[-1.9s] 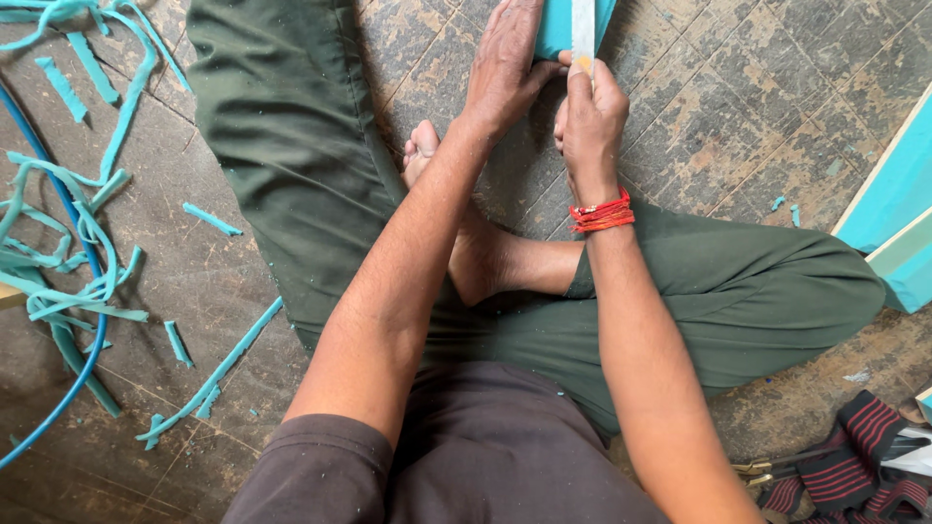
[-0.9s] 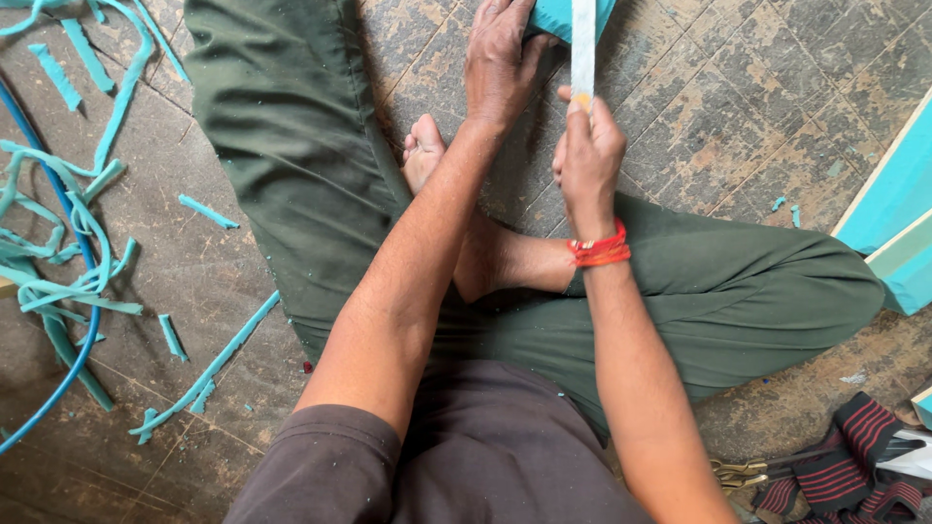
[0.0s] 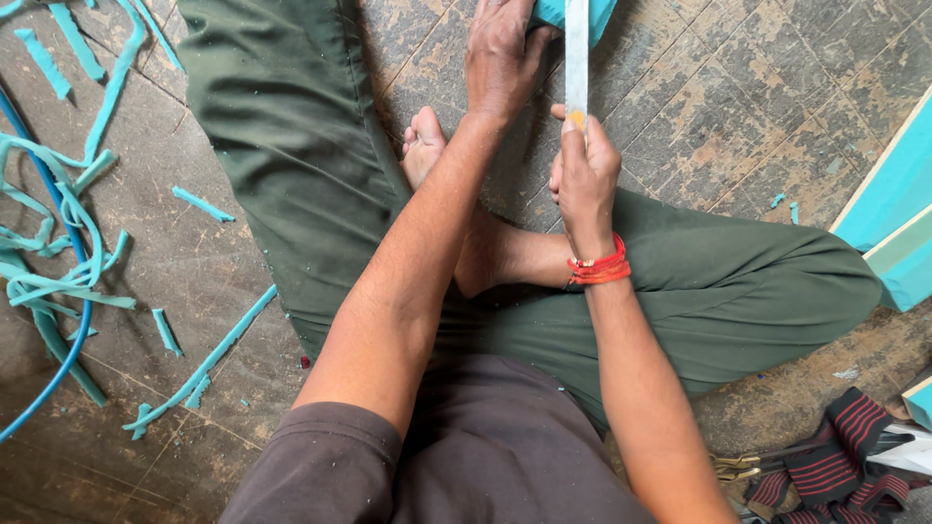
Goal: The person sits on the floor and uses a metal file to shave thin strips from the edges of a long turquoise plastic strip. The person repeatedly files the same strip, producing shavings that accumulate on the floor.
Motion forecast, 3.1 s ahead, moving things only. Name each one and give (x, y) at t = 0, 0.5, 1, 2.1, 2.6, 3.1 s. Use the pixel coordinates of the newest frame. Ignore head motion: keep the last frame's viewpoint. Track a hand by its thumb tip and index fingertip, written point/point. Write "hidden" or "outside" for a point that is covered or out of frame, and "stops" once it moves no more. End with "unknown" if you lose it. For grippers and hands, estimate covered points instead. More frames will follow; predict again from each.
long metal file blade with yellow handle: (577, 65) (568, 62) (560, 65) (556, 97) (546, 29) (512, 217)
long turquoise covered plank: (597, 15) (591, 17) (582, 15) hidden hidden outside
right hand: (573, 118)/(554, 110) (564, 113)/(544, 106) (557, 118)/(538, 110) (551, 156)/(534, 148) (532, 133)/(544, 121) (536, 271)/(520, 280)

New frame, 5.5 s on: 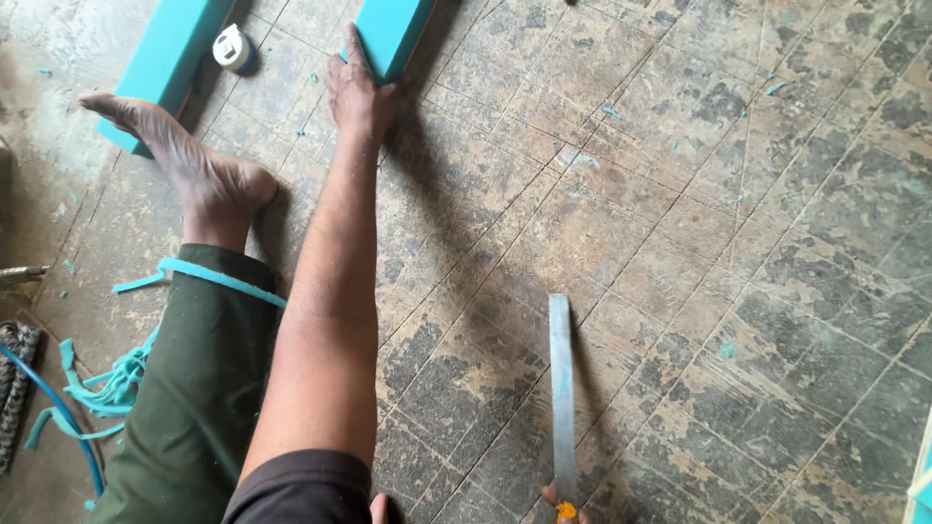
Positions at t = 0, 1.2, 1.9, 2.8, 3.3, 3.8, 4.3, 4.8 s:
long metal file blade with yellow handle: hidden (554, 442) (512, 452) (447, 387) (436, 393) (429, 384) (428, 386) (425, 391)
long turquoise covered plank: (393, 26) (453, 490) (507, 435) (552, 425) stops
left hand: (401, 88)/(343, 21) outside (484, 383)/(460, 354) (486, 338)/(463, 299) (487, 336)/(465, 297) (488, 339)/(466, 298) (482, 337)/(452, 296) (477, 335)/(446, 293)

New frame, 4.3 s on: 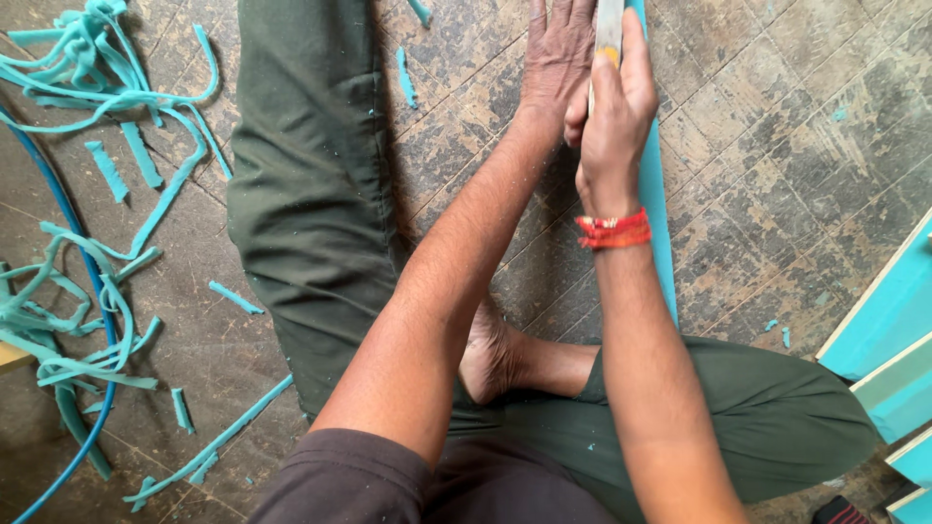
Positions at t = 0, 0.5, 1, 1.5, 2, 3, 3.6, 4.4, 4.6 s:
long metal file blade with yellow handle: (609, 32) (600, 40) (591, 40) (591, 33) (583, 30) (416, 136) (751, 147) (716, 111) (707, 65)
long turquoise covered plank: (651, 146) (649, 148) (647, 144) (649, 146) (645, 141) (620, 136) (621, 128) (630, 132) (629, 127)
left hand: (605, 49)/outside (600, 45)/outside (608, 39)/outside (605, 39)/outside (613, 35)/outside (625, 42)/outside (636, 249)/(608, 183) (617, 108)/(608, 52) (630, 84)/(633, 22)
right hand: (604, 60)/(628, 13) (597, 67)/(621, 21) (593, 64)/(615, 16) (590, 62)/(609, 11) (578, 51)/(598, 1) (492, 243)/(491, 167) (707, 213)/(696, 200) (693, 178)/(685, 151) (701, 106)/(686, 80)

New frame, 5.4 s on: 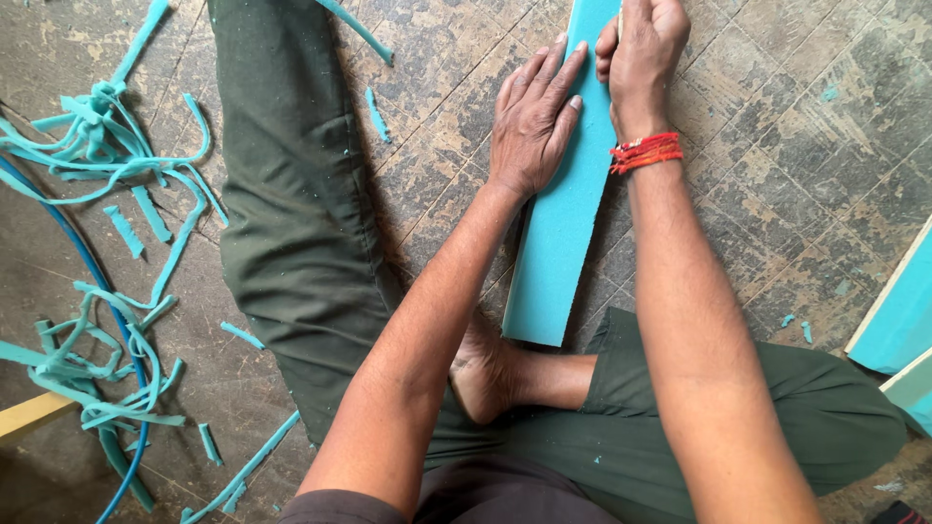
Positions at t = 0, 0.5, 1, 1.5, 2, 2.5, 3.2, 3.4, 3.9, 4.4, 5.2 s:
long metal file blade with yellow handle: (620, 20) (624, 8) (620, 20) (620, 33) (623, 39) (617, 51) (604, 85) (608, 68) (603, 82) (601, 93) (598, 109)
long turquoise covered plank: (585, 138) (583, 140) (577, 143) (579, 146) (580, 147) (574, 150) (566, 153) (569, 156) (565, 156) stops
left hand: (576, 101)/(578, 46) (573, 97)/(573, 42) (569, 99)/(565, 43) (568, 98)/(564, 42) (570, 95)/(565, 40) (568, 95)/(562, 41) (565, 92)/(560, 40) (567, 92)/(560, 42) (566, 90)/(560, 47) (568, 88)/(559, 47) (566, 87)/(556, 55)
right hand: outside/(613, 32) outside/(606, 28) (622, 17)/outside (623, 38)/(619, 4) (624, 48)/(626, 8) (618, 59)/(624, 16) (609, 110)/(618, 69) (610, 73)/(616, 32) (607, 96)/(612, 55) (604, 110)/(612, 67) (601, 133)/(604, 94)

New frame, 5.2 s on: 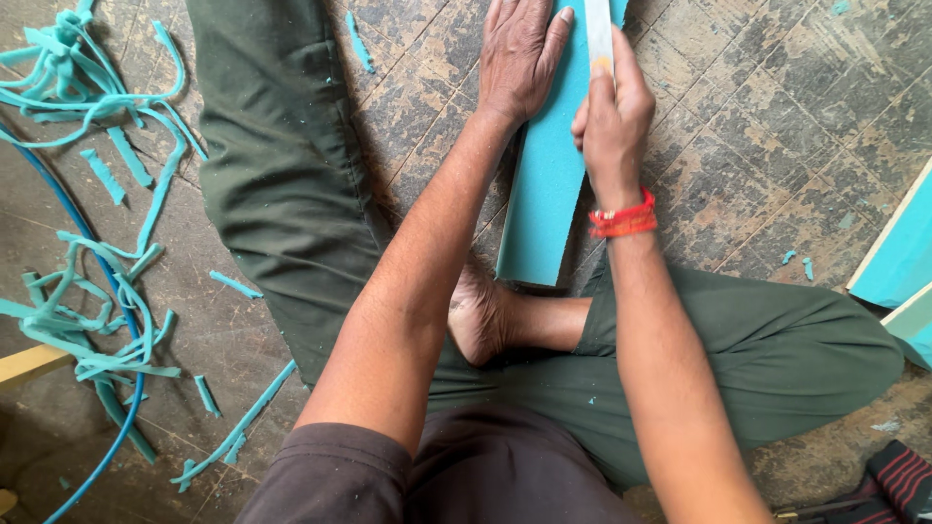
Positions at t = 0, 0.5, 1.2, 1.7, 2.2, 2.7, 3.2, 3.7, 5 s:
long metal file blade with yellow handle: (599, 38) (592, 42) (603, 68) (604, 72) (602, 81) (599, 87) (601, 88) (592, 98) (590, 110)
long turquoise covered plank: (561, 99) (564, 104) (570, 110) (572, 122) (572, 123) (571, 121) (571, 122) (568, 129) (561, 130)
right hand: (602, 64)/(606, 22) (595, 70)/(597, 28) (599, 93)/(609, 50) (599, 90)/(578, 82) (597, 101)/(577, 95) (597, 107)/(576, 97) (597, 112)/(575, 107) (590, 124)/(569, 116) (587, 139)/(566, 132)

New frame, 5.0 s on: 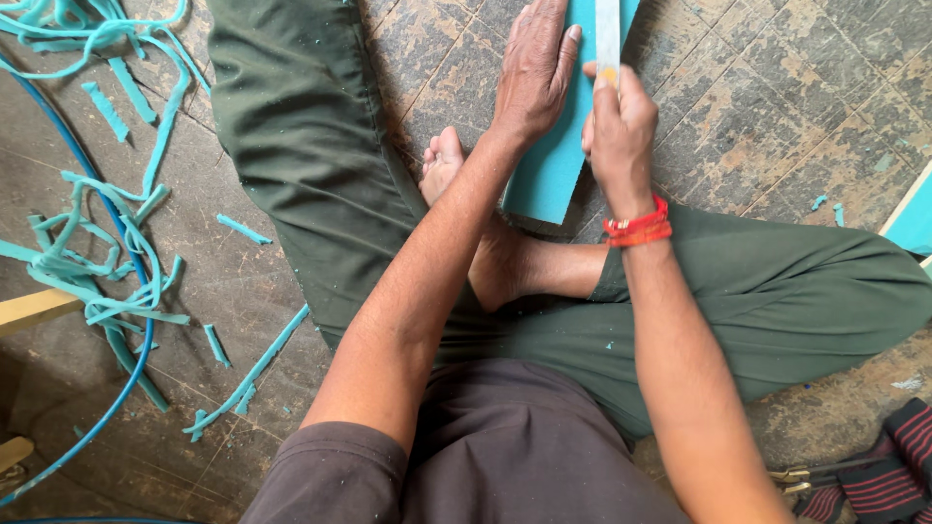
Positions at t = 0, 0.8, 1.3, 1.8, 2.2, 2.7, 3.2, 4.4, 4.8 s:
long metal file blade with yellow handle: (607, 44) (604, 60) outside (618, 6) outside (610, 9) (602, 27) (600, 33) (592, 47)
long turquoise covered plank: (577, 70) (580, 72) (585, 24) (589, 13) (585, 12) (584, 17) (582, 25) (575, 37) (571, 42)
left hand: (573, 36)/outside (573, 61)/(548, 5) (581, 40)/outside (577, 29)/outside (577, 26)/outside (576, 25)/outside (576, 25)/outside (571, 13)/outside (566, 11)/outside
right hand: (604, 76)/(582, 70) (598, 99)/(578, 94) outside (614, 40)/(592, 35) (614, 18)/(591, 17) (605, 38)/(582, 37) (598, 57)/(576, 57) (595, 57)/(573, 60) (588, 85)/(567, 84)

